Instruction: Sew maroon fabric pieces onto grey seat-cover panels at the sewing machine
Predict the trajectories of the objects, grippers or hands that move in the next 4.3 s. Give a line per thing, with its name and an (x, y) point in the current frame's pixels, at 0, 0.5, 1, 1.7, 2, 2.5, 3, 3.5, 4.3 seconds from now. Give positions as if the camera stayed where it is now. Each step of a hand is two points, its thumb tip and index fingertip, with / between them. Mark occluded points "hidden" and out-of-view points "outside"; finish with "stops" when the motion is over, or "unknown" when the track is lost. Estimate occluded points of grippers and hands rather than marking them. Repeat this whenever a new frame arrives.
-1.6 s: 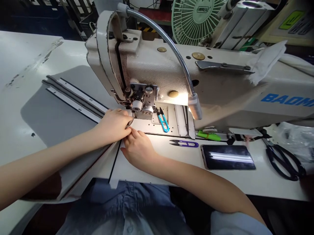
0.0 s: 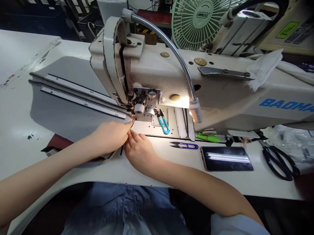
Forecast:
grey seat-cover panel with maroon backing: (74, 111) (65, 98) (79, 96) (77, 87) (76, 83) (80, 78) (81, 74) (86, 75) (47, 149)
left hand: (124, 131)/(129, 124) (127, 130)/(129, 131) (127, 131)/(128, 132) (124, 126)/(129, 127) (125, 122)/(130, 125) (127, 119)/(132, 120) (126, 119)/(128, 123) (124, 114)/(128, 116) (22, 171)/(42, 155)
right hand: (128, 145)/(126, 138) (128, 144)/(126, 135) (129, 142)/(128, 141) (133, 134)/(128, 132) (134, 130)/(129, 128) (138, 128)/(128, 125) (135, 126)/(126, 126) (135, 125)/(125, 127) (126, 129)/(120, 126)

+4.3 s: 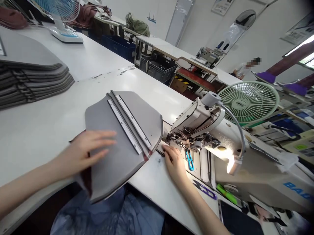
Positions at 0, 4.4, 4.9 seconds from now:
left hand: (104, 148)/(114, 143) outside (117, 194)/(142, 167)

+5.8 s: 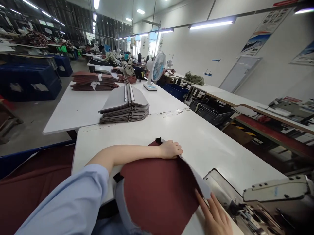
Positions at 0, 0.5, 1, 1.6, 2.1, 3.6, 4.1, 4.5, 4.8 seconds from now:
maroon fabric piece: (159, 189) (174, 177) (163, 183) (160, 187) outside outside outside outside outside
grey seat-cover panel with white strips: (125, 99) (125, 99) (125, 99) (125, 106) (175, 173) (191, 181) (192, 179) (195, 182) (195, 182)
left hand: (178, 156)/(180, 155) (149, 223)/(166, 210) (151, 148)/(154, 145) (144, 102)/(141, 103) (209, 199)/(205, 200) (206, 221)/(229, 228) (207, 221)/(226, 227) (215, 229)/(230, 233) (216, 228)/(231, 233)
right hand: (209, 213)/(200, 192) (203, 194)/(197, 180) (195, 183)/(189, 168) (195, 184)/(190, 170) (191, 215)/(189, 196) outside/(203, 234) outside/(201, 233) outside outside

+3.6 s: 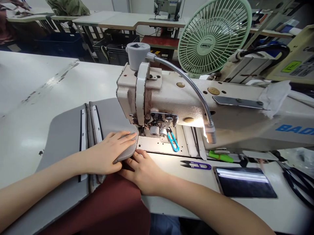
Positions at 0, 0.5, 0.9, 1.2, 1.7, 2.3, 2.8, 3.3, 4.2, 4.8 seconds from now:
maroon fabric piece: (113, 209) (107, 211) (112, 209) (112, 210) (108, 211) (109, 207) (107, 202) (104, 203) (97, 200) (86, 194)
grey seat-cover panel with white strips: (81, 147) (81, 144) (86, 144) (86, 143) (85, 142) (87, 140) (90, 137) (90, 134) (91, 129) (82, 126)
left hand: (116, 158)/(136, 141) (117, 158)/(136, 142) (125, 155)/(140, 142) (125, 154)/(141, 141) (126, 155)/(138, 147) (128, 151)/(131, 153) (122, 148)/(133, 147) (134, 139)/(138, 141) (101, 153)/(118, 143) (133, 147)/(137, 142)
right hand: (129, 178)/(118, 169) (128, 178)/(118, 169) (133, 176)/(125, 166) (133, 175)/(125, 166) (131, 175)/(126, 166) (136, 168)/(131, 160) (142, 170)/(133, 154) (141, 158)/(134, 145) (138, 158)/(133, 146) (134, 158)/(134, 153)

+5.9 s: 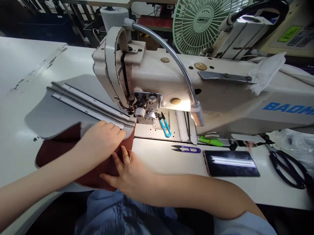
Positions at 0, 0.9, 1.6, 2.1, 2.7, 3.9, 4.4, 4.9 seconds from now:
maroon fabric piece: (86, 160) (98, 158) (98, 155) (100, 151) (98, 148) (97, 132) (105, 138) (91, 133)
grey seat-cover panel with white strips: (78, 108) (78, 108) (78, 106) (77, 103) (76, 104) (78, 100) (75, 94) (72, 92)
left hand: (112, 140)/(114, 142) (121, 135)/(131, 125) (124, 130)/(134, 121) (124, 128)/(133, 121) (126, 128)/(133, 124) (130, 123)/(130, 127) (116, 130)/(123, 128) (115, 139)/(126, 136)
right hand: (113, 184)/(100, 173) (112, 183)/(102, 170) (115, 176)/(105, 165) (117, 166)/(107, 159) (119, 167)/(107, 160) (124, 148)/(114, 146) (115, 162)/(110, 152) (113, 165)/(112, 150)

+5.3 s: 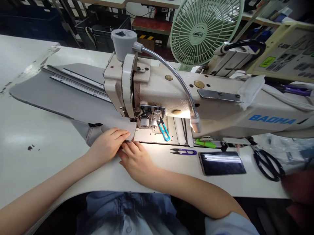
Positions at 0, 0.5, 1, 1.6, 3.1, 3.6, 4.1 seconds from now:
maroon fabric piece: (93, 134) (94, 125) (97, 117) (98, 111) (45, 130) (32, 171) (43, 200)
grey seat-cover panel with white strips: (74, 95) (79, 90) (82, 85) (85, 83) (83, 105) (51, 134) (62, 141)
left hand: (121, 140)/(130, 136) (126, 132)/(131, 134) (124, 127)/(129, 130) (127, 121)/(129, 124) (67, 153)/(77, 147) unknown
right hand: (120, 161)/(119, 151) (122, 157)/(121, 143) (121, 148)/(122, 134) (123, 142)/(122, 129) (124, 147)/(114, 140) (114, 139)/(116, 138) (126, 144)/(123, 138)

